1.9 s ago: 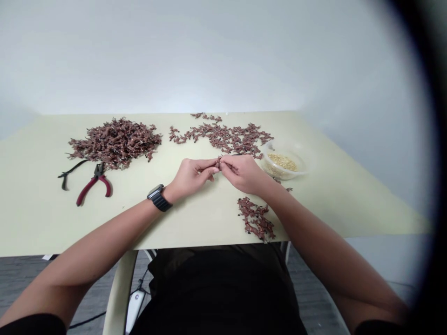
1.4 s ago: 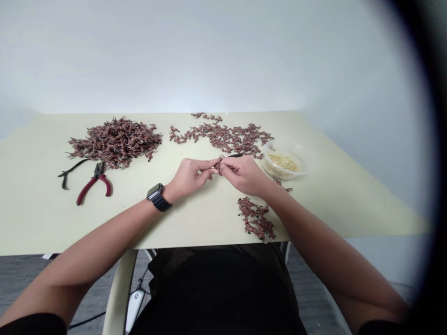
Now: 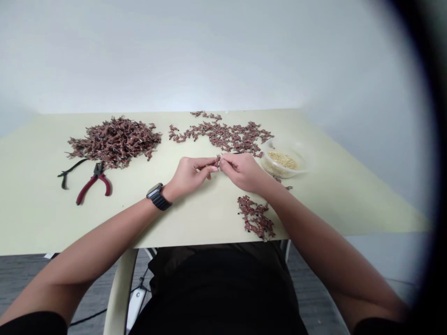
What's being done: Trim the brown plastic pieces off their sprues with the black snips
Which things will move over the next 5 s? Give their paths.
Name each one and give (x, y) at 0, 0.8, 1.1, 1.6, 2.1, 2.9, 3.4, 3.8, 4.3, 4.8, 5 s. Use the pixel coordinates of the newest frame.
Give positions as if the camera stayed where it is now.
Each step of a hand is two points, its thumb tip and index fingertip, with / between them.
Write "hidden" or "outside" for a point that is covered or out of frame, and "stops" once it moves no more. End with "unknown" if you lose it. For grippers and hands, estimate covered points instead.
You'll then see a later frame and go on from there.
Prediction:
black-handled snips: (230, 156) (230, 156) (230, 156) (228, 159) (223, 149) (220, 156) (225, 154) stops
small brown plastic piece: (218, 162) (216, 166) (218, 164) (201, 151) (204, 151) (211, 157) (209, 152) (208, 150) (209, 152) stops
left hand: (218, 169)/(220, 165) (217, 172)/(221, 171) (209, 170)/(223, 165) (204, 151)/(202, 158) (206, 149)/(205, 156) (216, 157)/(220, 160) (213, 152)/(213, 156) (211, 154)/(210, 154) (214, 157)/(212, 157) stops
right hand: (223, 164)/(230, 173) (219, 170)/(228, 177) (221, 169)/(229, 176) (225, 170)/(234, 171) (242, 136)/(241, 152) (215, 170)/(223, 150) (223, 158)/(226, 158) (223, 156)/(227, 157) (222, 160)/(224, 155) stops

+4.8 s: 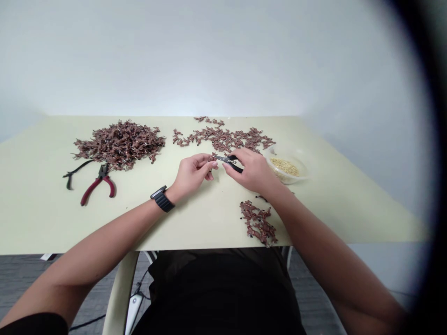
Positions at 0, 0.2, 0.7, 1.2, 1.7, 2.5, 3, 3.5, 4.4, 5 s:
left hand: (219, 162)/(216, 163) (219, 162)/(216, 164) (219, 162)/(217, 164) (220, 163)/(218, 165) (215, 160)/(217, 154) (213, 156)/(218, 160) (214, 157)/(218, 163) (213, 164)/(217, 154) (214, 160)/(219, 166) (212, 160)/(213, 154)
right hand: (226, 164)/(228, 159) (227, 164)/(229, 160) (226, 165)/(229, 161) (227, 165)/(231, 162) (223, 163)/(236, 170) (228, 162)/(234, 165) (228, 163)/(234, 165) (221, 162)/(232, 175) (228, 166)/(233, 166) (226, 160)/(237, 170)

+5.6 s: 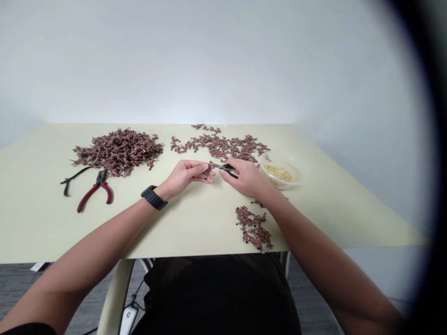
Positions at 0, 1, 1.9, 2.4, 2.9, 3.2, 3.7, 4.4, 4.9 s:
small brown plastic piece: (210, 167) (205, 156) (210, 165) (210, 165) (207, 158) (210, 165) stops
left hand: (208, 166)/(213, 170) (207, 165)/(210, 160) (210, 167)/(215, 168) (211, 167)/(216, 170) (209, 167)/(212, 162) (208, 165)/(212, 168) (210, 168)/(213, 172) stops

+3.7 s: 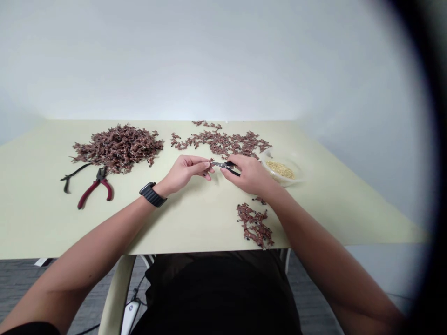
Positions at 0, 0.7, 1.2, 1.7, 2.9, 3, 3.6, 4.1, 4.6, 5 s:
left hand: (211, 164)/(214, 169) (210, 165)/(215, 170) (212, 166)/(216, 170) (209, 164)/(212, 158) (210, 169)/(216, 162) (210, 165)/(214, 159) (212, 164)/(215, 167) (212, 167)/(214, 163) (210, 164)/(212, 161) (210, 162)/(216, 167)
right hand: (224, 170)/(230, 170) (225, 170)/(232, 170) (224, 170)/(233, 172) (223, 166)/(234, 175) (222, 168)/(234, 180) (223, 166)/(234, 176) (224, 168)/(230, 167) (223, 169)/(233, 173) (224, 165)/(233, 173) (225, 168)/(231, 168)

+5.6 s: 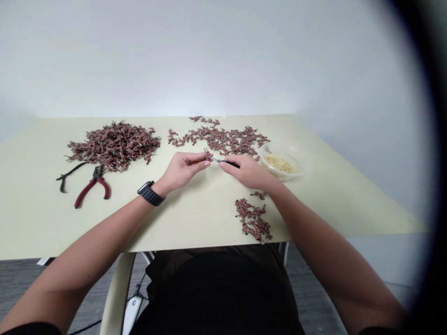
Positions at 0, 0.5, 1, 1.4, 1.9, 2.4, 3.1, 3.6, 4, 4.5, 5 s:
left hand: (211, 164)/(214, 158) (211, 162)/(208, 171) (211, 163)/(206, 175) (208, 160)/(210, 165) (208, 162)/(208, 151) (208, 158)/(210, 157) (209, 163)/(211, 165) (205, 162)/(210, 152) (210, 163)/(210, 165) stops
right hand: (221, 164)/(230, 172) (222, 165)/(226, 161) (221, 166)/(226, 162) (220, 164)/(228, 164) (215, 161)/(227, 172) (223, 160)/(231, 162) (221, 163)/(226, 160) (218, 161)/(226, 175) (221, 162)/(226, 163) stops

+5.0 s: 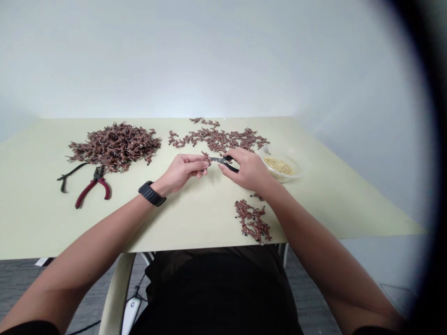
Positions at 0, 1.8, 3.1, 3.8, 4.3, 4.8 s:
black-handled snips: (224, 162) (229, 172) stops
tiny gold metal part: hidden hidden (241, 143) (194, 179) (209, 171) (209, 172)

